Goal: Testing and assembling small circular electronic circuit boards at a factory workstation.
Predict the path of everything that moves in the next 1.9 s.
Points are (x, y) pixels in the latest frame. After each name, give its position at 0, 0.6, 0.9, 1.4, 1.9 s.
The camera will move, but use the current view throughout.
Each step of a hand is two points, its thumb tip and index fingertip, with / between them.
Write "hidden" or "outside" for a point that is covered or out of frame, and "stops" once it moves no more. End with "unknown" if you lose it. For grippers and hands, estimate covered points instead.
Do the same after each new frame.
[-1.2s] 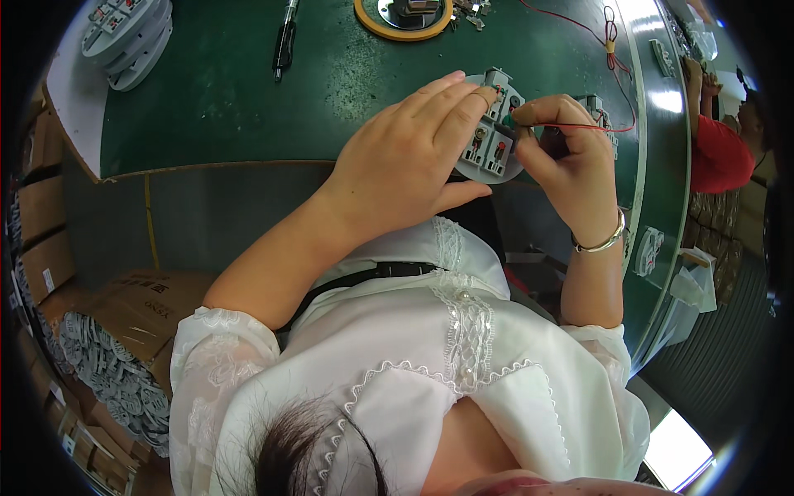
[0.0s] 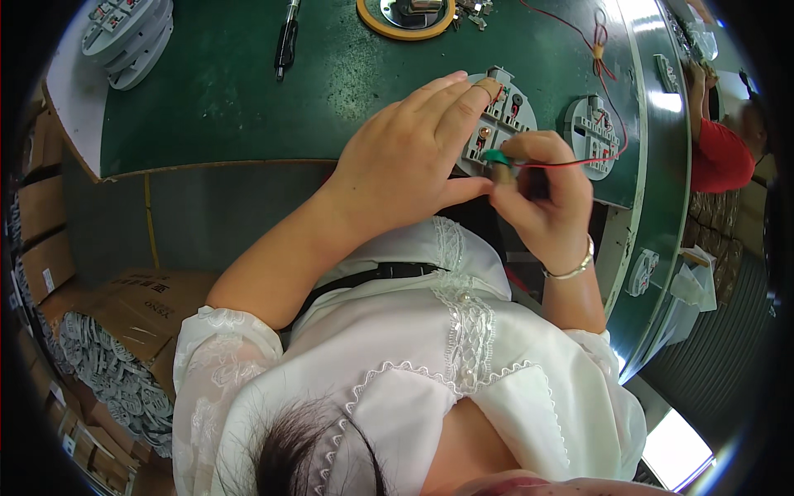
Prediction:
green test plug with red wire: (496, 157) (550, 127) (557, 134) (554, 149) (640, 137)
left hand: (480, 177)/(489, 87) (487, 176)/(501, 104) (490, 178)/(505, 110) (506, 176)/(524, 108) (536, 161)/(554, 99)
right hand: (494, 177)/(504, 149) (552, 144)/(562, 124) (556, 150)/(568, 130) (563, 163)/(573, 142) (644, 147)/(648, 131)

